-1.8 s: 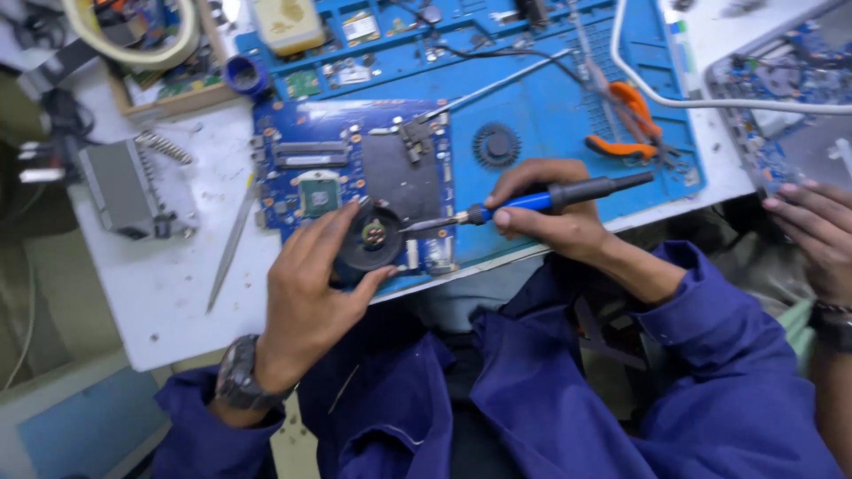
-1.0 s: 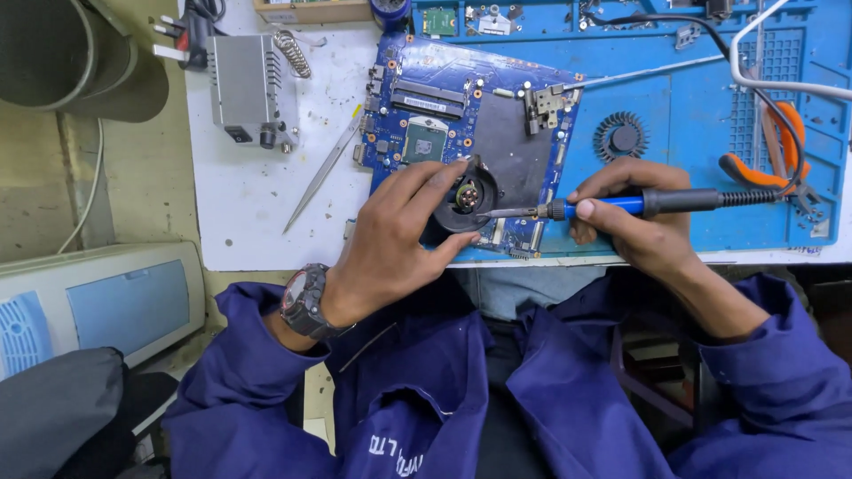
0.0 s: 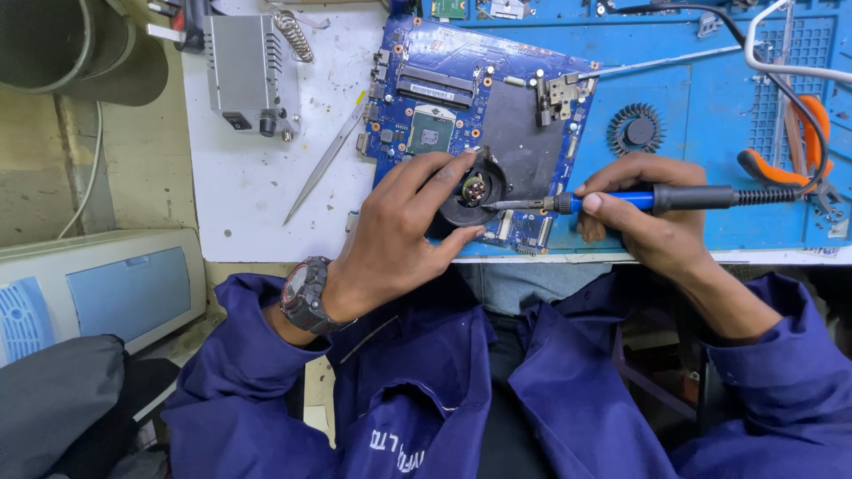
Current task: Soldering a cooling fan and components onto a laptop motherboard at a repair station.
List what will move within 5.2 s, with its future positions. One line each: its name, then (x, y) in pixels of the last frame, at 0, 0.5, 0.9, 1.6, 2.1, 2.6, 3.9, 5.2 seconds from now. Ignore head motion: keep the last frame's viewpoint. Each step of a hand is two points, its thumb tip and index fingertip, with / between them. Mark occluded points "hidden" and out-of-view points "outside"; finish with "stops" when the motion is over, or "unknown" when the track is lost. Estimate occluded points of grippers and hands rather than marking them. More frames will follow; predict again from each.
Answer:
blue and black soldering iron: (635, 200) (637, 198) (634, 201) (633, 201) (639, 198) (643, 206) (653, 199) (636, 201)
right hand: (580, 198)/(580, 196) (582, 198)/(581, 195) (579, 200)/(579, 197) (578, 201)/(579, 199) (578, 199)/(579, 193) (596, 206)/(586, 197) (600, 204)/(607, 191) (577, 207)/(581, 197)

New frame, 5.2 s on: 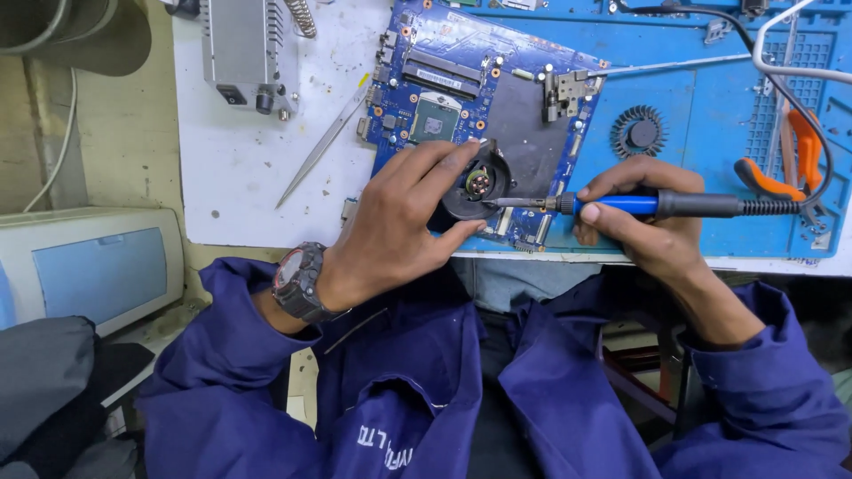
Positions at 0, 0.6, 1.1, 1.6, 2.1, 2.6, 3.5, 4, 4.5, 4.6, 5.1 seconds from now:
blue and black soldering iron: (639, 205) (642, 206) (640, 208) (644, 205) (641, 208) (640, 208) (440, 86) outside outside stops
black cooling fan housing: (477, 184) (477, 184) (477, 185) (477, 184) (475, 184) (476, 182) (500, 226) (491, 219) (485, 219) (486, 215) (587, 212)
left hand: (481, 226)/(477, 145) (481, 226)/(476, 145) (481, 225)/(475, 145) (482, 225)/(476, 144) (480, 225)/(476, 144) (481, 224)/(476, 142) (496, 260)/(507, 198) (494, 256)/(508, 182) (486, 256)/(497, 183) (489, 258)/(499, 178) (590, 264)/(635, 165)
right hand: (579, 208)/(584, 198) (582, 209)/(585, 197) (581, 210)/(585, 200) (582, 208)/(587, 198) (581, 208)/(589, 199) (582, 210)/(587, 199) (408, 111)/(391, 58) outside (396, 111)/(413, 103) (469, 167)/(473, 156) (645, 222)/(629, 177)

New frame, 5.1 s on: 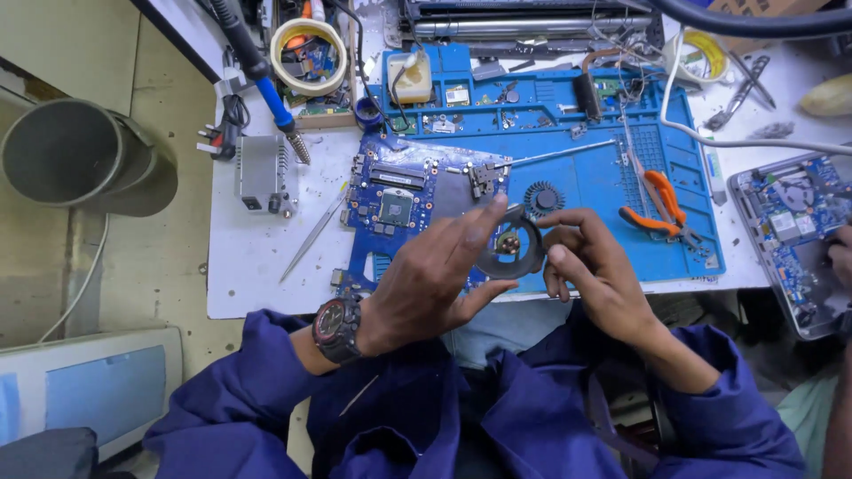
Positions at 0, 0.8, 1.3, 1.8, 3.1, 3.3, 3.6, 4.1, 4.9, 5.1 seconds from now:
black cooling fan housing: (509, 245) (527, 238) (525, 241) (510, 241) (509, 229) (507, 227) (509, 224) (530, 243) (580, 228) (569, 224)
left hand: (517, 280)/(512, 201) (508, 265)/(527, 226) (510, 267)/(527, 222) (512, 278)/(500, 210) (491, 246)/(493, 239) (485, 237)/(490, 243) (490, 241)/(493, 243) (493, 257)/(496, 252) (535, 329)/(531, 290) unknown
right hand: (556, 250)/(539, 222) (517, 270)/(510, 267) (514, 270)/(505, 264) (524, 260)/(507, 235) (533, 247)/(519, 248) (533, 246)/(517, 249) (532, 245)/(517, 246) (514, 266)/(514, 261) (564, 257)/(570, 261) (563, 254)/(561, 257)

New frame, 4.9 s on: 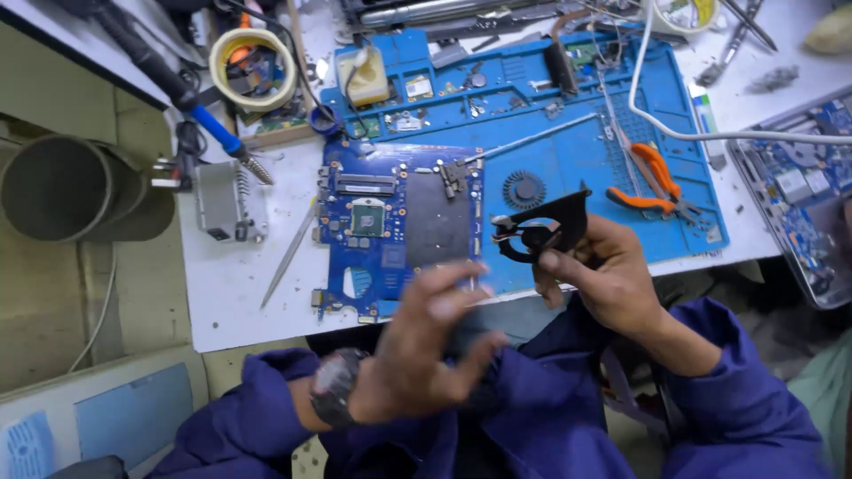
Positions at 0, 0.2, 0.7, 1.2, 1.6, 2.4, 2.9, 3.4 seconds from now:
black cooling fan housing: (546, 230) (533, 227) (538, 234) (356, 324) (309, 326) (477, 58) (439, 49) (439, 49)
metal hinge with long rail: (479, 161) (479, 161) (479, 161) (479, 161) (479, 161) (479, 161) (453, 172) (463, 163)
right hand: (540, 257)/(548, 258) (539, 254)/(539, 255) (538, 256)/(538, 253) (472, 315)/(467, 281) (462, 310)/(444, 268) (477, 90)/(488, 37) (463, 191)/(450, 154) (465, 182)/(451, 147)

